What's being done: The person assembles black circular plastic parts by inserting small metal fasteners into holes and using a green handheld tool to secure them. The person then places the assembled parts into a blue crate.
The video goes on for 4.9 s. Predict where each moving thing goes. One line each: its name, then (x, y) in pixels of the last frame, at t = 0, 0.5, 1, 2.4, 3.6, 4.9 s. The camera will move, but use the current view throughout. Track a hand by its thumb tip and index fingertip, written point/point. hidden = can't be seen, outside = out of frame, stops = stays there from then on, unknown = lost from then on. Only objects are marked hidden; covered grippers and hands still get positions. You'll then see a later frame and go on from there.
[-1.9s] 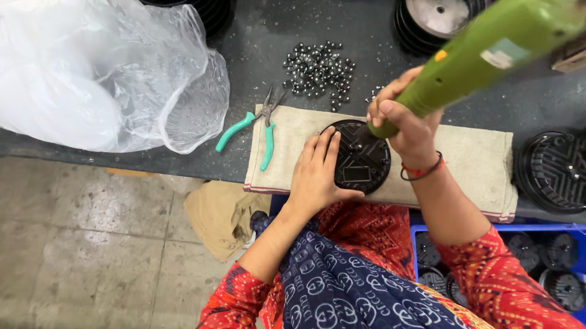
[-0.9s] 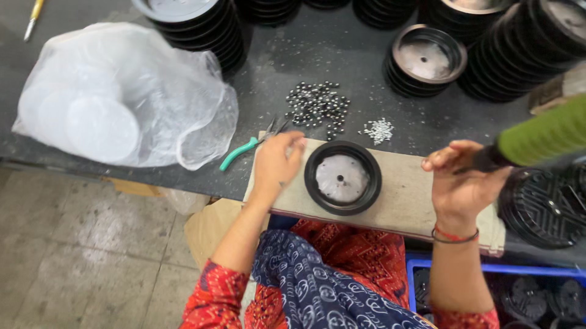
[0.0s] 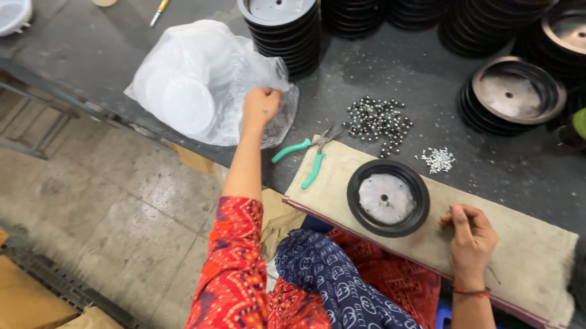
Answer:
black round plastic housing: (387, 197) (387, 197) (387, 197) (413, 231) (395, 238) (406, 237)
clear plastic bag of white discs: (211, 84) (201, 79) (208, 73) (251, 84) stops
left hand: (276, 92)/(276, 94) (219, 94)/(211, 82) (197, 97)/(199, 89) (413, 252)/(418, 210) (395, 240)/(416, 211) (409, 239)/(422, 210)
right hand: (458, 208)/(453, 208) (458, 211)/(453, 208) (458, 219)/(453, 213) (433, 239)/(454, 225) (409, 236)/(420, 215) (440, 170)/(447, 171)

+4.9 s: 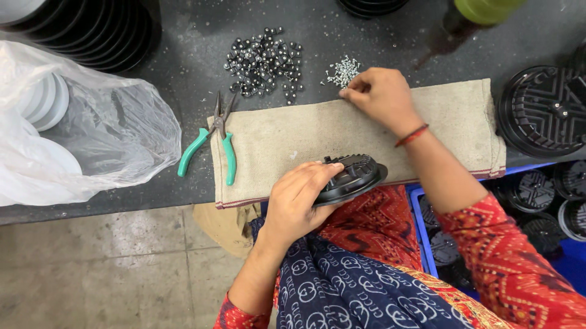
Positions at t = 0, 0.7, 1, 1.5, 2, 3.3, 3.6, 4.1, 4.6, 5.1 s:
green electric screwdriver: (472, 16) (472, 16) (472, 16) (472, 16) (472, 16) (499, 6) (507, 66) (498, 97) (509, 90) (504, 16)
black round plastic housing: (348, 179) (344, 179) (348, 178) (345, 179) (338, 183) (344, 174) (342, 168) (341, 167) (343, 163) (329, 155)
small silver screw: hidden hidden (363, 72) (356, 170) (333, 185) (341, 184) (339, 177) (341, 173) hidden hidden
left hand: (344, 197)/(337, 166) (345, 198)/(338, 164) (342, 197)/(336, 166) (338, 195)/(332, 165) (341, 199)/(326, 168) (340, 195)/(328, 164) (326, 189)/(323, 156) (335, 188)/(323, 153) (339, 185)/(327, 155) (314, 171)/(292, 144)
right hand: (344, 93)/(352, 88) (347, 86)/(352, 81) (366, 75)/(368, 69) (376, 172)/(368, 167) (359, 187)/(347, 186) (450, 26)/(470, 11) (423, 105)/(446, 83) (393, 138)/(415, 111) (371, 150)/(397, 119) (400, 137)/(403, 77)

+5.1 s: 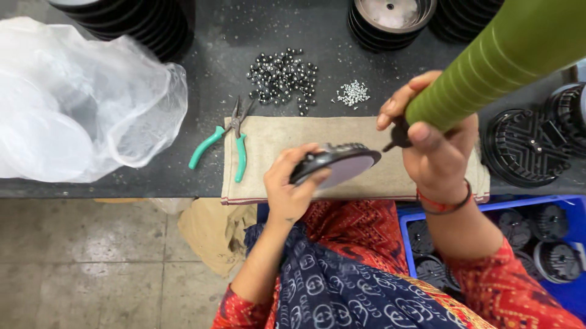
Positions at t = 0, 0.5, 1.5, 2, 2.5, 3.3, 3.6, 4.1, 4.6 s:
green electric screwdriver: (490, 59) (531, 41) (531, 41) hidden hidden hidden hidden (524, 32) (505, 108)
black round plastic housing: (336, 163) (341, 168) (337, 171) (335, 176) (338, 183) (334, 187) (337, 177) (349, 169) (344, 165)
white plastic disc: (346, 172) (337, 184) hidden hidden hidden hidden hidden hidden hidden
small silver screw: hidden hidden hidden hidden (392, 154) (362, 173) (360, 174) (357, 174) (354, 168)
left hand: (327, 170)/(310, 145) (326, 183)/(311, 151) (337, 192)/(326, 162) (347, 184)/(335, 155) (353, 193)/(341, 162) (353, 193)/(345, 161) (351, 189)/(343, 157) (337, 185)/(341, 153) (345, 180)/(338, 149)
right hand: (415, 134)/(417, 90) (363, 185)/(365, 155) (372, 119)/(368, 113) (361, 102)/(363, 100) (401, 157)/(397, 152) (382, 175)/(362, 169) (386, 174)/(366, 169) (462, 44)/(482, 21) (429, 124)/(441, 106)

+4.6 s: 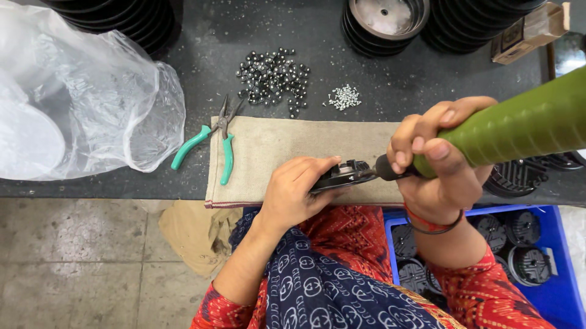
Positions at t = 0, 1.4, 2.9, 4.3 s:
green electric screwdriver: (508, 128) (475, 54) hidden hidden
black round plastic housing: (342, 176) (366, 196) (546, 112) (546, 112)
black round ribbed assembly: hidden outside outside (451, 223)
left hand: (341, 189)/(336, 157) (349, 202)/(347, 163) outside (523, 212)/(561, 183)
right hand: (438, 143)/(450, 124) (387, 215)/(395, 179) outside (457, 228)/(445, 231)

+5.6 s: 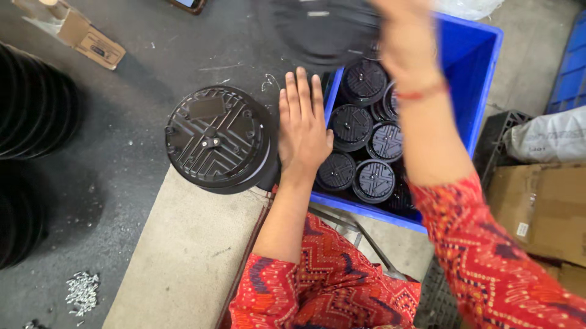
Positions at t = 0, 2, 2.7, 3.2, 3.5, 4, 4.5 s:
black round plastic housing: (320, 26) (398, 108) stops
black round ribbed assembly: hidden hidden (426, 59) (377, 161) (375, 159) (392, 168) (392, 168)
stack of black ribbed assemblies: (220, 137) (220, 137) (209, 108) (210, 110) (204, 110) (317, 165) (362, 145)
left hand: (329, 128)/(312, 71) (242, 165)/(232, 173) (188, 130)/(168, 125) (184, 134)/(178, 118) (176, 136)/(184, 130) (309, 181)/(272, 165) (355, 225)/(342, 206)

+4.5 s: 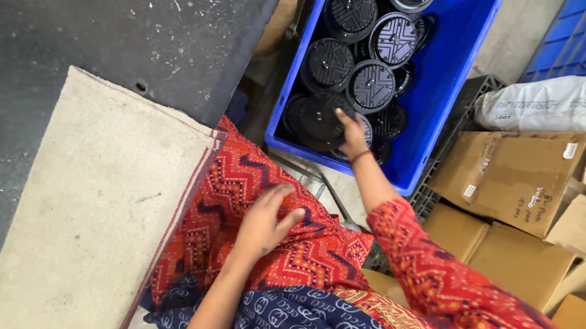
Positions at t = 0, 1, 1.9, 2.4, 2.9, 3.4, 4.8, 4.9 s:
stack of black ribbed assemblies: (320, 121) (300, 127) (226, 300) hidden hidden hidden hidden hidden
left hand: (300, 210)/(289, 187) (287, 220)/(279, 199) (201, 284)/(198, 279) outside outside outside outside outside
right hand: (337, 111)/(338, 105) (306, 124)/(333, 118) (135, 250)/(125, 236) outside outside outside outside outside

